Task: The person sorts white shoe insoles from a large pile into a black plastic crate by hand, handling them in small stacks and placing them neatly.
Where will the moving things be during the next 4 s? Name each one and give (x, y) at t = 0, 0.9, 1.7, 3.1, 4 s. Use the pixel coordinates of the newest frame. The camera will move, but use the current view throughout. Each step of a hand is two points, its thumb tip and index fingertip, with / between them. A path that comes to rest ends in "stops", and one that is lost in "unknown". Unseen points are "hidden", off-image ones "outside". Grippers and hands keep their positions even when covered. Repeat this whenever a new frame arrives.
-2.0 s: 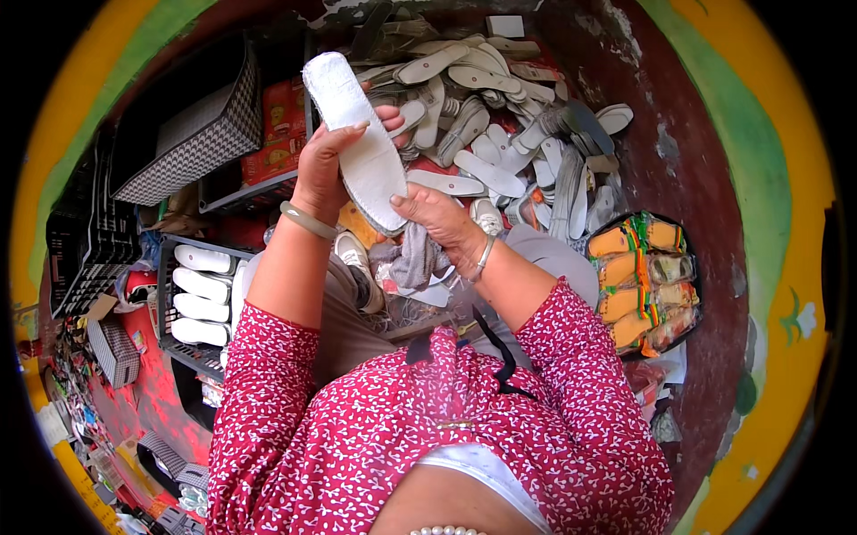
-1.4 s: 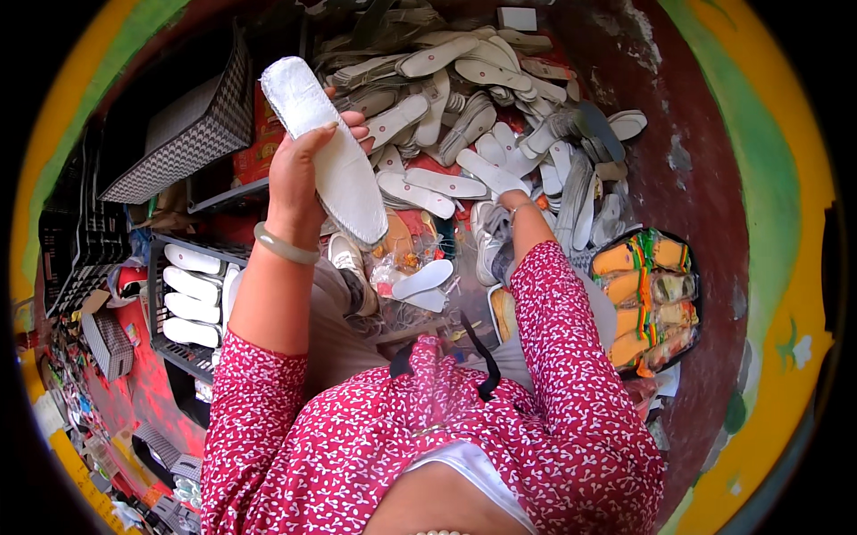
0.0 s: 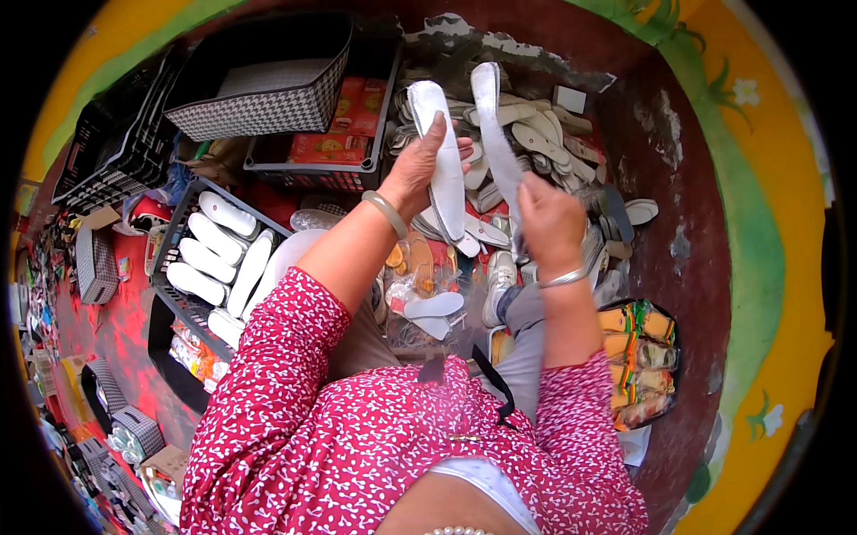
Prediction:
stack of white insoles: (439, 158) (473, 215) (481, 239) (510, 193) (447, 155)
grey cloth: (524, 243) (550, 243) (542, 253) (563, 254) (563, 237)
left hand: (444, 123)/(460, 134) (490, 191)/(519, 199) (503, 247)/(513, 250) (476, 199)/(520, 183) (449, 149)/(456, 133)
right hand: (526, 195)/(529, 189) (562, 188)/(553, 170) (544, 197)/(534, 180) (581, 190)/(557, 187) (564, 195)/(558, 190)

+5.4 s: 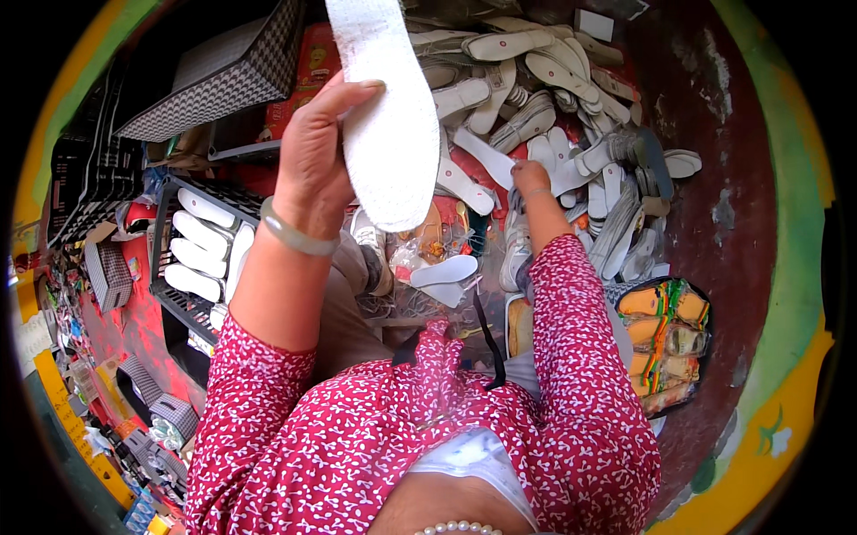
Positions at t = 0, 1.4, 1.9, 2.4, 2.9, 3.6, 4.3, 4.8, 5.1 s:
stack of white insoles: (384, 100) (412, 129) (415, 134) (413, 137) (418, 165) (393, 106) (430, 130) (408, 122) (402, 121)
grey cloth: hidden (504, 220) (517, 213) (512, 216) (515, 221) (535, 220) (459, 233) (431, 250) (432, 251)
white insole: (489, 158) (439, 116) (457, 114) (453, 122) (460, 134) (503, 121) (447, 130) hidden hidden
left hand: (368, 86)/(390, 63) (414, 94)/(434, 79) (416, 101)/(443, 79) (425, 113)/(450, 97) (439, 126)/(462, 111) (377, 98)/(433, 62) (422, 108)/(450, 121) (405, 97)/(451, 102) (401, 97)/(445, 100)
right hand: (515, 172)/(514, 170) (496, 152)/(489, 152) (511, 152)/(505, 150) (504, 156)/(494, 147) (499, 164)/(494, 153) (541, 145)/(530, 125) (439, 158)/(435, 131) (408, 178)/(410, 135) (407, 181)/(406, 133)

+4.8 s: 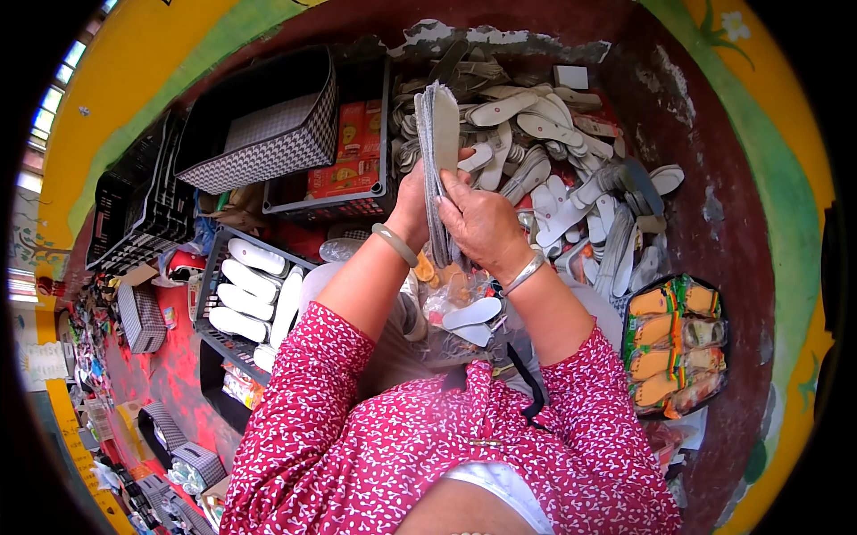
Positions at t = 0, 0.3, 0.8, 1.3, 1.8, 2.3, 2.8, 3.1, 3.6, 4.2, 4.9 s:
stack of white insoles: (439, 167) (436, 167) (383, 164) (410, 150) (408, 163) (406, 166) (397, 153) (391, 150) (404, 159) (400, 154) (494, 236)
grey cloth: (465, 254) (466, 254) (482, 247) (498, 241) (497, 251) (490, 251) (477, 253) (526, 185) (432, 197) (522, 167) (537, 152)
left hand: (435, 151)/(466, 154) (433, 151)/(462, 153) (373, 139)/(396, 138) (336, 127)/(347, 100) (355, 131)/(347, 104) (351, 138)/(339, 108) (397, 138)/(409, 112) (388, 127)/(414, 116) (392, 134)/(430, 130) (370, 122)/(412, 111) (491, 189)/(521, 234)
right hand: (444, 203)/(442, 174) (443, 204)/(440, 173) (429, 229)/(426, 177) (492, 182)/(472, 180) (491, 182)/(473, 183) (479, 194)/(463, 181) (464, 196)/(451, 186) (549, 144)/(528, 143) (443, 203)/(426, 184) (525, 161)/(519, 139) (544, 159)/(536, 139)

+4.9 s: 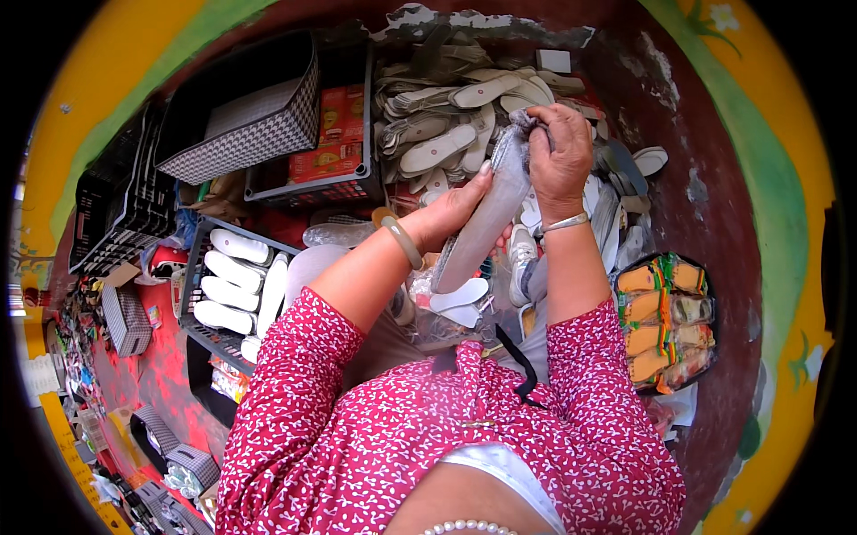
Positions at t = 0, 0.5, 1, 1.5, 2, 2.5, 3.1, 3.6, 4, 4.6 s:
stack of white insoles: (485, 210) (469, 189) (448, 164) (450, 161) (461, 181) (393, 141) (377, 132) (395, 128) (408, 128) (394, 117)
grey cloth: (528, 126) (468, 168) (435, 189) (562, 126) (493, 122) (440, 173) (449, 222) (441, 227) (441, 220) (457, 220)
left hand: (482, 163)/(512, 209) (456, 141)/(494, 178) (426, 123)/(467, 144) (452, 131)/(462, 131) (463, 144)/(477, 137) (375, 114)/(387, 108) (350, 118)/(361, 109) (370, 107)/(388, 97) (404, 111)/(416, 98) (409, 110)/(384, 87)
right hand: (535, 132)/(527, 113) (498, 169)/(482, 159) (457, 200)/(444, 192) (576, 117)/(571, 95) (503, 128)/(489, 106) (454, 180)/(434, 161) (472, 221)/(452, 217) (439, 184)/(425, 165) (436, 204)/(436, 173) (452, 165)/(437, 161)

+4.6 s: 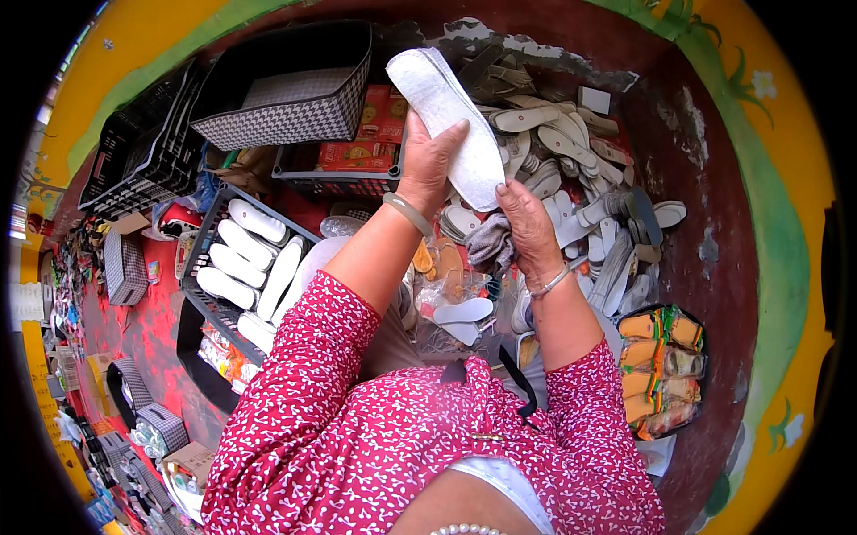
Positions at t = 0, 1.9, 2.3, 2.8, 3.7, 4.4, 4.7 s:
stack of white insoles: (450, 128) (447, 137) (484, 170) (486, 190) (426, 135) (475, 142) (473, 146)
grey cloth: (490, 241) (480, 272) (579, 166) (507, 172) (498, 239) (530, 223) (522, 229)
left hand: (466, 125)/(445, 98) (411, 102)/(457, 102) (480, 131)/(494, 145) (485, 152)/(492, 161) (394, 110)/(411, 106) (403, 95)/(411, 82) (416, 99)/(418, 88)
right hand: (498, 188)/(481, 180) (483, 211)/(475, 232) (605, 156)/(589, 142) (517, 185)/(507, 169) (493, 222)/(485, 207) (548, 181)/(534, 168) (551, 177)/(534, 168)

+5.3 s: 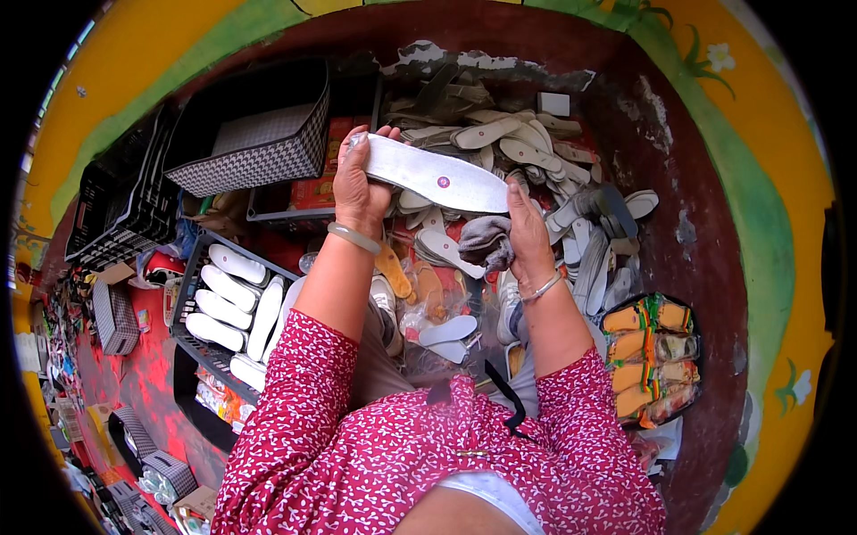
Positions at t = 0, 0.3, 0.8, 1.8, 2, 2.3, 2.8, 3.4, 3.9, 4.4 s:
stack of white insoles: (431, 174) (422, 176) (421, 178) (325, 341) (324, 340) (210, 300) (246, 312) (277, 302) stops
grey cloth: (486, 242) (493, 241) (494, 249) (419, 379) (411, 378) (418, 354) (425, 355) stops
left hand: (368, 138)/(365, 129) (364, 141)/(356, 126) (347, 138)/(343, 125) (335, 375)/(334, 361) (323, 366)/(323, 353) (212, 314)/(202, 299) (238, 311)/(234, 296) (269, 304)/(265, 293) (270, 351)/(248, 337) (266, 349)/(257, 337)
right hand: (517, 186)/(501, 181) (502, 196)/(487, 183) (491, 203)/(481, 202) (386, 331)/(380, 330) (376, 325)/(374, 329) (388, 297)/(387, 301) (396, 301)/(391, 301) (395, 307)/(391, 307) (403, 303)/(396, 304) (405, 303)/(397, 302)

